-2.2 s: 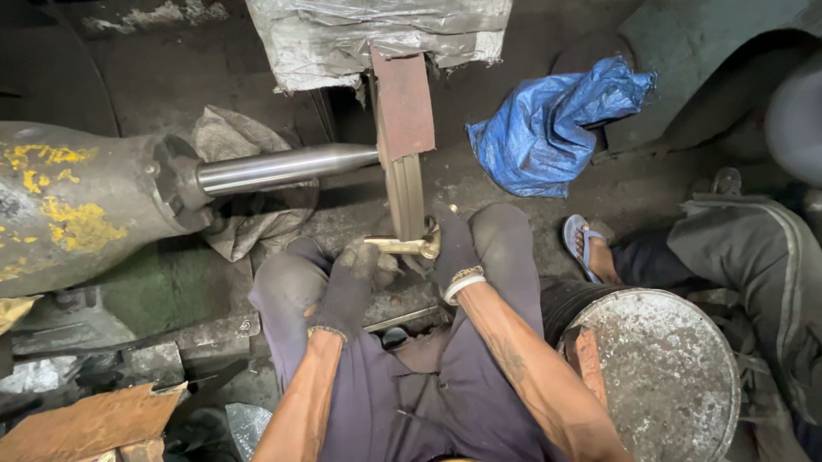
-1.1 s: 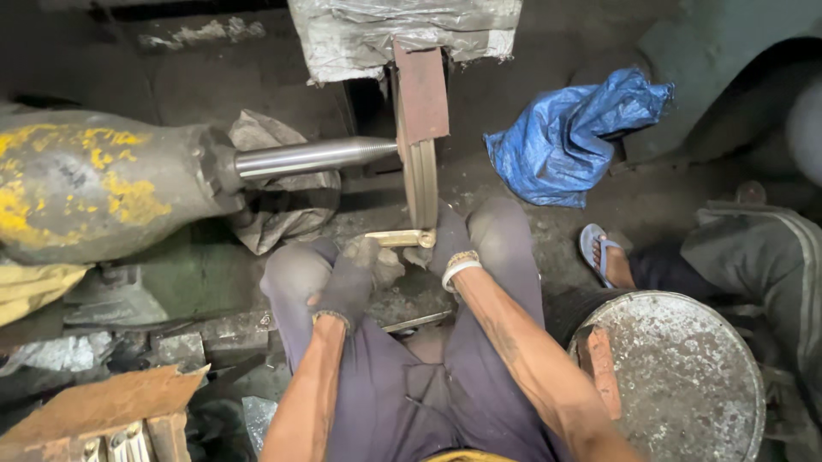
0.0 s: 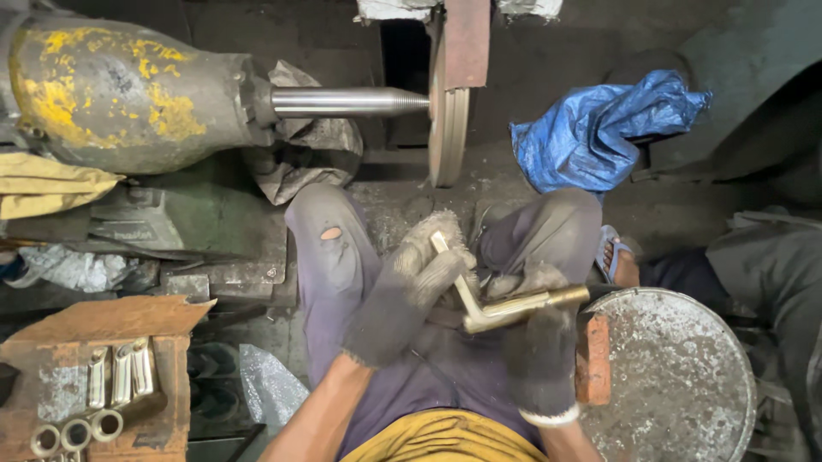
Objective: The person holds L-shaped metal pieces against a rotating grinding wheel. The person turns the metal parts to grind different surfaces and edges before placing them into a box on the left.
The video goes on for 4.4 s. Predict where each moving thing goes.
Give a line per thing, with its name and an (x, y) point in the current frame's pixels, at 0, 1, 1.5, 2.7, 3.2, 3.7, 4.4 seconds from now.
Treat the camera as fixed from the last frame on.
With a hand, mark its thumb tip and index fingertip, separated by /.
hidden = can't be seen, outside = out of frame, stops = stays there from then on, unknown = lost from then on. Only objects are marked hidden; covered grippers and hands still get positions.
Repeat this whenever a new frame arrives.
L-shaped brass piece: (485, 316) (450, 239) (451, 228) (448, 214) (455, 212) (439, 290) (453, 329)
left hand: (458, 263)/(462, 245) (442, 211)/(456, 207) (433, 200)/(453, 205) (439, 216)/(443, 206) (440, 218)/(444, 206) (444, 238)/(454, 213) (456, 265)/(469, 238)
right hand: (512, 310)/(530, 294) (464, 251)/(485, 240) (466, 238)/(483, 226) (454, 220)/(464, 206) (457, 218)/(473, 202) (462, 321)/(464, 284) (492, 360)/(481, 313)

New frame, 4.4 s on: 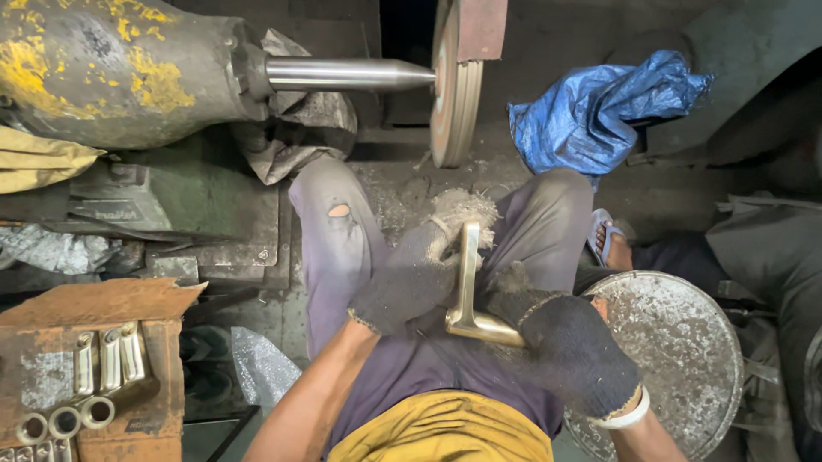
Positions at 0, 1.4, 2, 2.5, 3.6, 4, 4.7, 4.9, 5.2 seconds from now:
L-shaped brass piece: (467, 318) (453, 216) (454, 183) (452, 184) (488, 270) (464, 311) (316, 197) (305, 204) (322, 206)
orange polishing compound bar: (598, 312) (598, 312) (598, 312) (598, 312) (598, 312) (598, 312) (605, 320) (584, 283) (453, 233)
left hand: (473, 252)/(485, 224) (421, 228)/(428, 215) (435, 187)/(438, 181) (431, 188)/(432, 194) (461, 262)/(484, 249) (438, 292)/(465, 263) (334, 208)/(348, 194) (318, 211)/(330, 198) (332, 208)/(349, 191)
right hand: (507, 349)/(494, 301) (467, 242)/(488, 221) (460, 201)/(477, 181) (458, 201)/(484, 188) (483, 318)/(515, 265) (482, 344)/(491, 343) (607, 317)/(621, 285) (594, 291)/(590, 238) (461, 219)/(448, 193)

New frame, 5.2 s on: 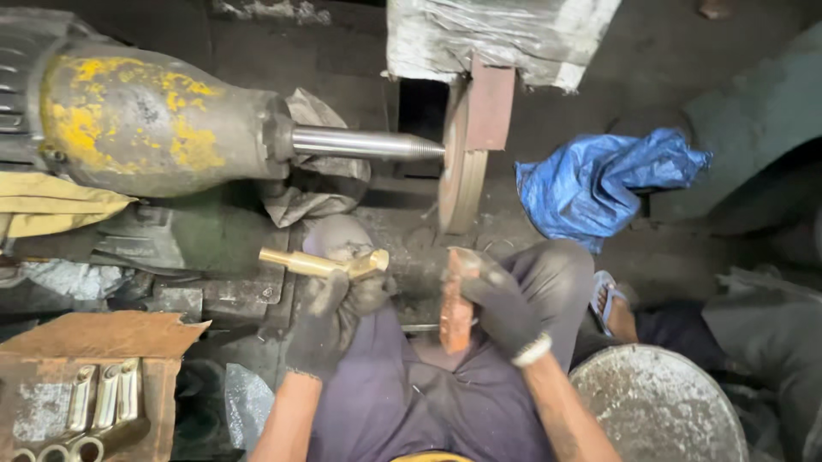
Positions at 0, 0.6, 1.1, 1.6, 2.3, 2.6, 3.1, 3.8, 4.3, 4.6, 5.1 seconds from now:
L-shaped brass piece: (331, 268) (339, 266) (381, 282) (441, 328) (444, 254) (446, 244) (439, 238) (443, 239) (432, 236) (436, 237) (440, 237)
orange polishing compound bar: (457, 300) (472, 277) (608, 422) (606, 413) stops
left hand: (341, 271)/(359, 254) (347, 271)/(367, 254) (378, 291)/(389, 271) (441, 342)/(444, 311) (433, 259)/(436, 245) (437, 247)/(440, 233) (432, 240)/(437, 226) (441, 240)/(444, 231) (427, 237)/(429, 228) (432, 235)/(437, 221) (436, 237)/(438, 212)
right hand: (465, 288)/(455, 258) (488, 264)/(478, 257) (598, 387)/(624, 379) (501, 372)/(512, 326) (492, 282)/(488, 263) (490, 269)/(490, 241) (484, 254)/(479, 243) (493, 258)/(488, 244) (478, 251)/(476, 252) (482, 253)/(475, 263) (484, 253)/(474, 263)

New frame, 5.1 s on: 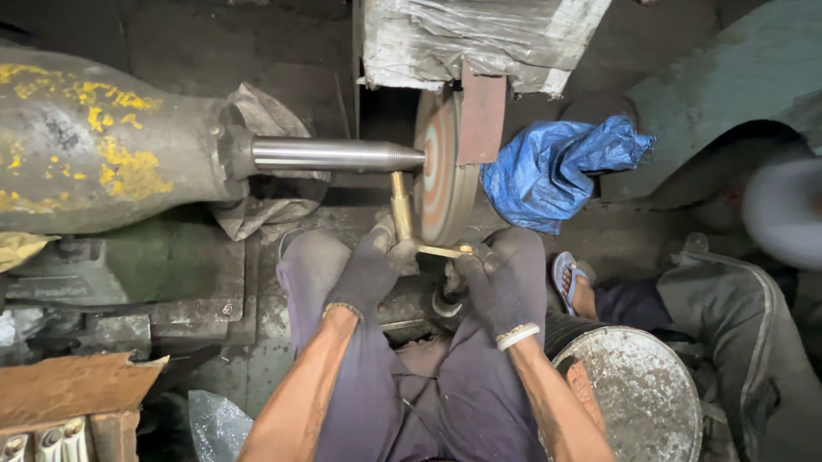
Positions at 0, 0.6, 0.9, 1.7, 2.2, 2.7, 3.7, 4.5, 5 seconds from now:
L-shaped brass piece: (416, 245) (432, 310) (465, 341) (434, 275) (436, 259) (426, 254) (422, 248) (414, 262) (430, 374)
left hand: (413, 247)/(411, 219) (420, 325)/(428, 284) (459, 362)/(474, 321) (416, 292)/(418, 287) (435, 275)/(436, 267) (423, 264)/(419, 258) (421, 250)/(424, 230) (405, 261)/(413, 239) (446, 407)/(451, 365)
right hand: (463, 259)/(453, 269) (474, 376)/(471, 346) (490, 407)/(493, 376) (493, 309)/(489, 276) (496, 280)/(493, 251) (483, 273)/(478, 247) (475, 265)/(469, 257) (459, 276)/(453, 282) (506, 379)/(502, 343)

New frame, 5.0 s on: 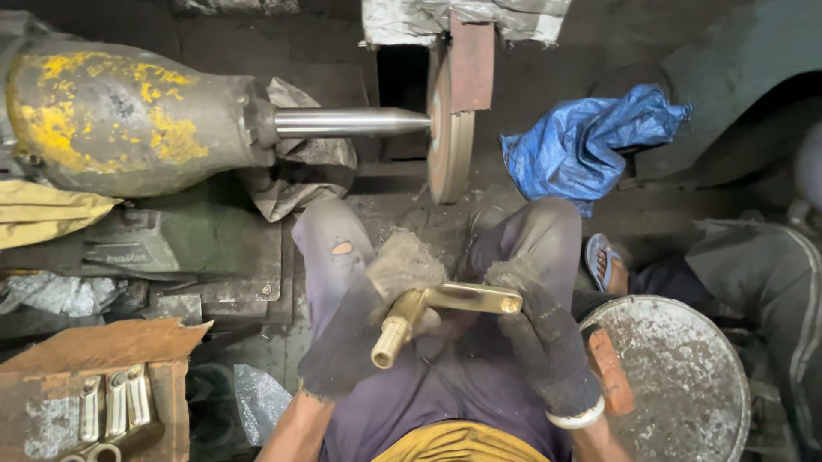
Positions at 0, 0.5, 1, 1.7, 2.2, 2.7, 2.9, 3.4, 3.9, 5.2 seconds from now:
L-shaped brass piece: (428, 298) (425, 261) (421, 211) (428, 205) (418, 208) (415, 206) (414, 205) (437, 240) (444, 284) (421, 203)
left hand: (439, 320)/(441, 277) (428, 279)/(421, 254) (428, 217)/(403, 222) (447, 204)/(426, 194) (433, 210)/(409, 217) (431, 205)/(402, 208) (435, 202)/(407, 201) (444, 244)/(430, 227) (442, 307)/(441, 276) (440, 204)/(419, 201)
right hand: (507, 312)/(501, 276) (465, 270)/(461, 246) (439, 227)/(426, 221) (449, 220)/(435, 217) (439, 218)/(430, 218) (435, 217)/(424, 223) (443, 217)/(434, 218) (483, 260)/(475, 247) (505, 309)/(512, 267) (460, 209)/(438, 205)

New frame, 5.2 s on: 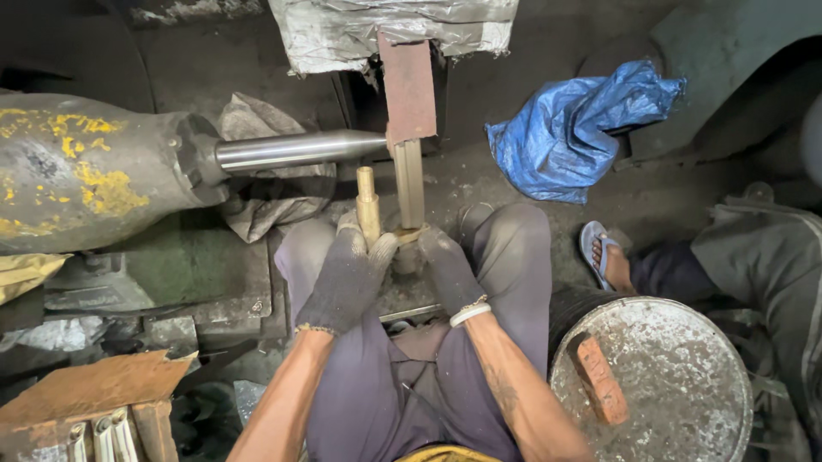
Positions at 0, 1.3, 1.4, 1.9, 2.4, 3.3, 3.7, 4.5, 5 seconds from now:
L-shaped brass piece: (378, 235) (392, 304) (388, 329) (374, 336) (374, 287) (376, 236) (378, 228) (391, 292) (387, 340)
left hand: (391, 242)/(372, 237) (392, 321)/(385, 298) (393, 347)/(390, 328) (378, 361)/(379, 340) (380, 306)/(361, 266) (397, 243)/(378, 228) (399, 238)/(379, 231) (392, 309)/(377, 263) (384, 374)/(384, 341)
right hand: (424, 234)/(402, 230) (461, 309)/(444, 286) (461, 333)/(452, 301) (450, 356)/(445, 321) (426, 281)/(410, 259) (422, 236)/(407, 239) (424, 237)/(405, 234) (460, 296)/(446, 271) (467, 366)/(467, 330)

